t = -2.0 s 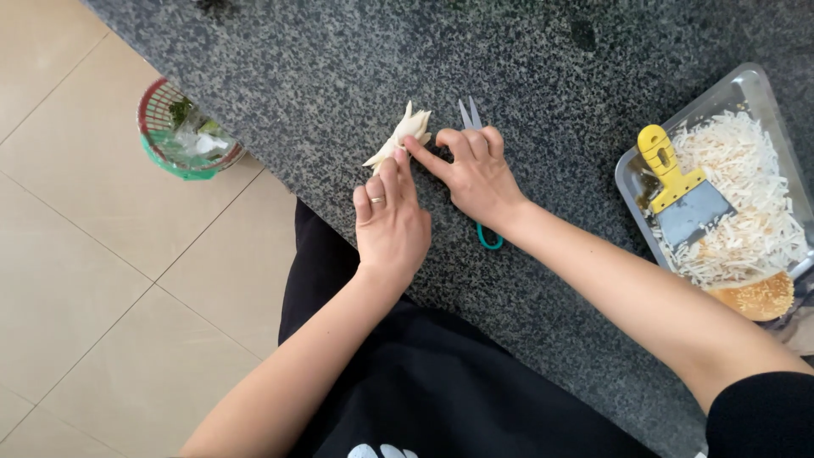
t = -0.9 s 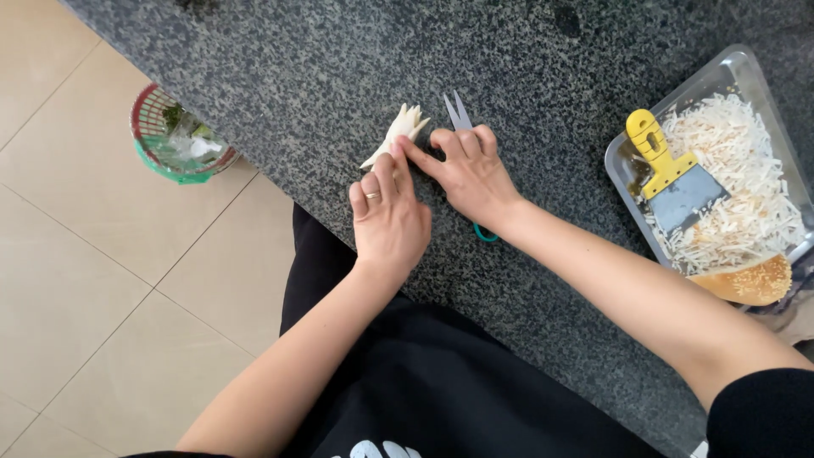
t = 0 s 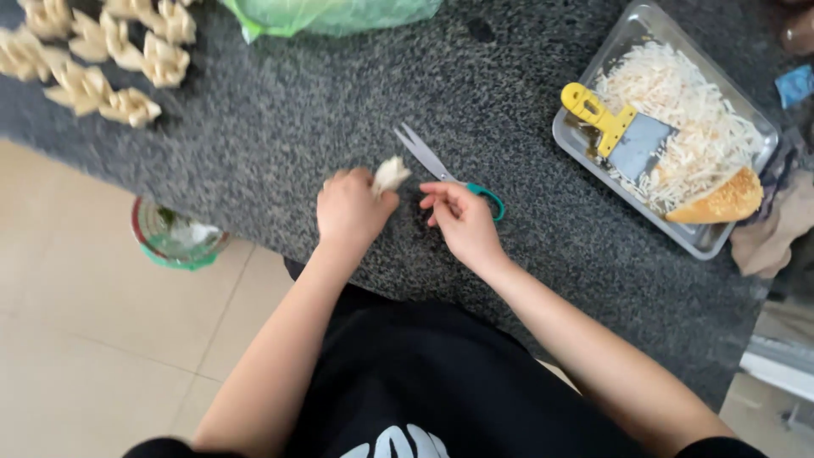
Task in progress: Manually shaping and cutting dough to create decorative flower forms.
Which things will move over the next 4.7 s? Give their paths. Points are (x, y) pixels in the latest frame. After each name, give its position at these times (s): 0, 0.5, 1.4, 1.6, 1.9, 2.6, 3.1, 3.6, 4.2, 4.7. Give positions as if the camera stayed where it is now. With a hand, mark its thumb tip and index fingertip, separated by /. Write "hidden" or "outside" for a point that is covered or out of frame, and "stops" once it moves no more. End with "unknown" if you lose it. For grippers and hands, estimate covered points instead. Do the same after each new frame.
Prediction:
dough flower: (388, 176) (368, 193) (288, 176) (262, 181) (252, 189) (256, 190) (248, 190) (253, 194) (256, 199) (256, 203)
left hand: (387, 197)/(367, 188) (369, 211)/(372, 177) (283, 201)/(295, 168) (258, 190)/(274, 169) (244, 202)/(271, 171) (238, 207)/(267, 184) (223, 205)/(263, 188) (220, 205)/(262, 186) (218, 200)/(260, 186) (221, 207)/(261, 191)
right hand: (438, 206)/(421, 189) (352, 222)/(374, 165) (282, 218)/(341, 126) (340, 146)/(336, 140) (262, 174)/(273, 161) (293, 114)/(294, 121) (298, 183)/(289, 161) (299, 177)/(310, 187) (331, 176)/(314, 166) (310, 182)/(311, 198)

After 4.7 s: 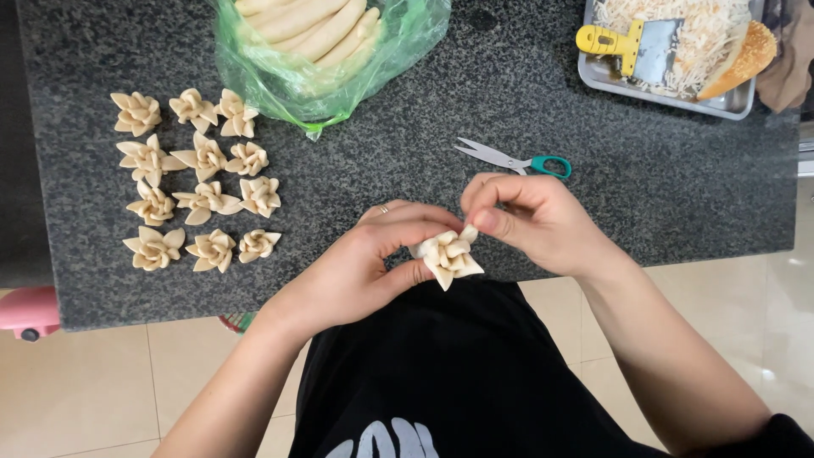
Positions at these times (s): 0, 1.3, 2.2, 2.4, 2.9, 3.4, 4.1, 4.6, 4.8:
dough flower: (449, 256) (458, 264) (437, 199) (438, 186) (436, 190) (432, 198) (442, 212) stops
left hand: (440, 272)/(460, 247) (440, 281)/(460, 256) (432, 222)/(425, 191) (435, 216)/(424, 180) (438, 216)/(425, 187) (435, 227)/(430, 186) (450, 220)/(441, 201) (450, 220)/(443, 199) (446, 227)/(441, 200)
right hand: (475, 221)/(477, 232) (447, 227)/(461, 230) (492, 193)/(496, 179) (423, 220)/(448, 188) (407, 246)/(421, 228) (437, 238)/(459, 231) (478, 181)/(471, 187) (467, 200)/(482, 170) (465, 215)/(474, 165)

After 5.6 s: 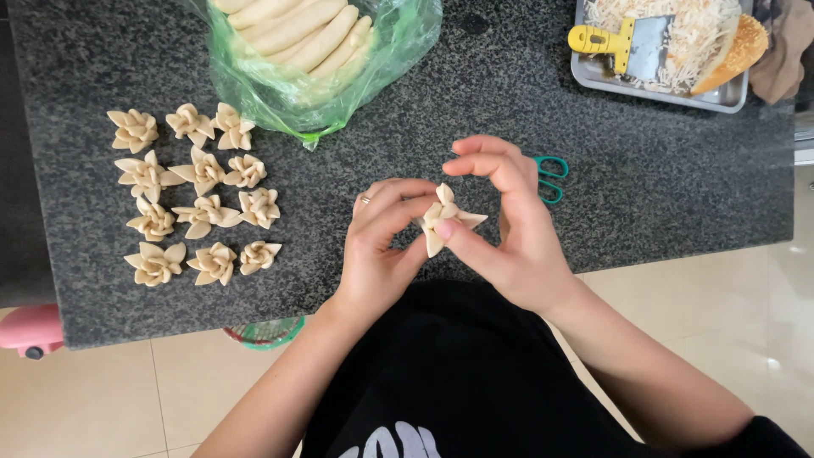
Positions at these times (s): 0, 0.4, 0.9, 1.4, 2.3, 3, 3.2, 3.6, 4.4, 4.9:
dough flower: (445, 219) (408, 198) (374, 197) (389, 196) (386, 207) (384, 217) (396, 220) (399, 212) (376, 223) (376, 237)
dough flower: hidden hidden hidden hidden hidden hidden hidden (399, 255) (378, 249) (366, 261)
teal-handled scissors: (541, 173) (541, 173) (541, 173) (544, 177) (532, 209) (511, 249) (491, 253) (487, 251) (518, 175) (484, 156)
left hand: (450, 234)/(446, 211) (432, 217)/(427, 200) (369, 194)/(390, 183) (369, 177)/(406, 171) (408, 241)/(412, 208) (397, 252)/(401, 216) (406, 260)/(407, 214) (411, 263)/(410, 220) (394, 262)/(379, 199) (391, 272)/(367, 195)
right hand: (441, 228)/(445, 172) (520, 160)/(501, 136) (490, 191)/(498, 169) (548, 209)/(546, 183) (541, 237)/(540, 202) (552, 261)/(516, 230) (529, 266)/(500, 235) (528, 256)/(497, 236) (536, 201)/(525, 172) (398, 254)/(381, 217)

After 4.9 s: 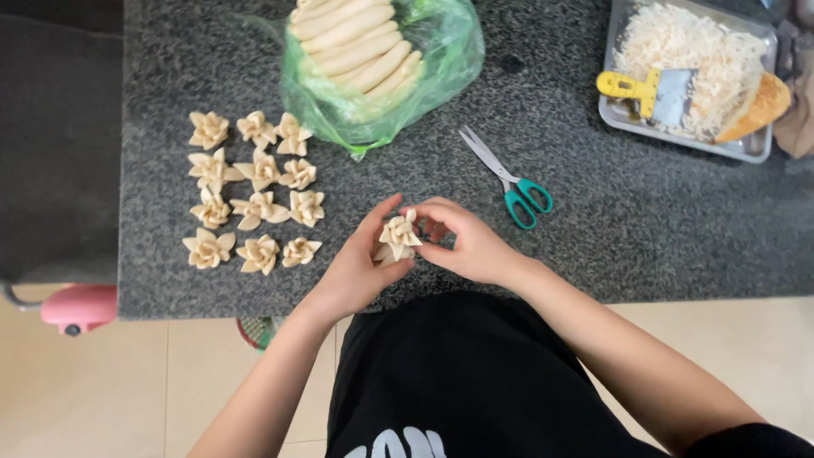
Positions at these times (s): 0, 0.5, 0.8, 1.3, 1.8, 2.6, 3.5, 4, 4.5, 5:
dough flower: (399, 233) (348, 262) (316, 260) (300, 249) (307, 245) (308, 245) (323, 254) stops
dough flower: (388, 254) (362, 282) (332, 293) (339, 295) (341, 281) (346, 275) (321, 288) (368, 242) (404, 245) (403, 236)
left hand: (410, 266)/(395, 195) (378, 301)/(354, 223) (345, 311)/(309, 244) (351, 307)/(322, 249) (352, 294)/(326, 241) (358, 286)/(329, 244) (316, 287)/(311, 256) (350, 228)/(372, 225) (380, 223)/(402, 249) (375, 218)/(395, 240)
right hand: (418, 252)/(406, 216) (381, 278)/(365, 241) (353, 273)/(345, 239) (336, 256)/(329, 225) (339, 253)/(332, 222) (344, 249)/(343, 224) (362, 241)/(357, 201) (369, 271)/(372, 233) (427, 209)/(408, 210) (416, 227)/(412, 231)

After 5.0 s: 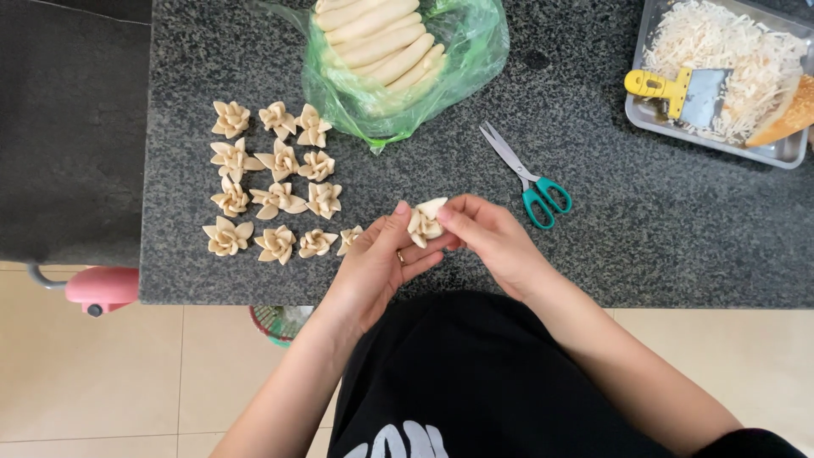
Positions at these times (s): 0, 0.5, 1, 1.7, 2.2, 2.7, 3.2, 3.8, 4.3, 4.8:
dough flower: (426, 221) (419, 213) (424, 215) (421, 207) (425, 198) (425, 208) (421, 215) (418, 228) (411, 229) (366, 197)
left hand: (401, 201)/(417, 225) (394, 196)/(427, 221) (397, 200)/(418, 220) (392, 206)/(423, 216) (420, 215)/(420, 208) (382, 198)/(411, 216) (409, 206)/(421, 209) (394, 201)/(414, 227) (346, 221)/(377, 236) (254, 247)/(282, 239)
right hand: (440, 213)/(434, 218) (451, 202)/(431, 205) (441, 203)/(432, 226) (437, 205)/(429, 215) (426, 228)/(433, 207) (410, 253)/(432, 212) (414, 270)/(434, 227) (419, 262)/(425, 192) (404, 255)/(405, 216) (363, 215)/(367, 185)

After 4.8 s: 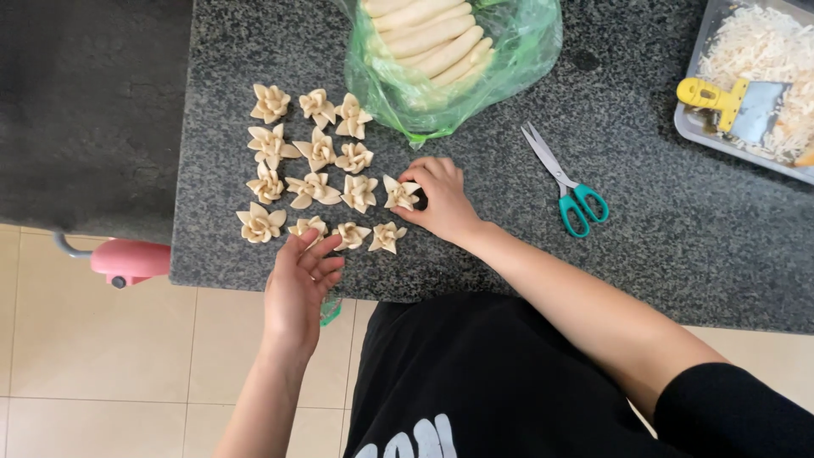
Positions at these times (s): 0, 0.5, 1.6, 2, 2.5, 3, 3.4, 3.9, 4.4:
dough flower: (401, 193) (402, 198) (406, 189) (406, 191) (411, 191) (419, 191) (447, 184) stops
left hand: (292, 238)/(317, 231) (338, 231)/(347, 220) (392, 208)/(395, 197) (390, 205)/(392, 194) (393, 204)/(395, 191) (396, 208)/(395, 192) (411, 248)/(421, 228) (439, 156)/(433, 133) (421, 55)/(370, 48)
right hand: (395, 212)/(402, 182) (395, 229)/(400, 176) (417, 201)/(423, 197) (410, 199)/(421, 203) (416, 193)/(428, 180) (408, 186)/(421, 172) (513, 191)/(514, 171) (516, 197)/(519, 173) (515, 175)/(530, 148)

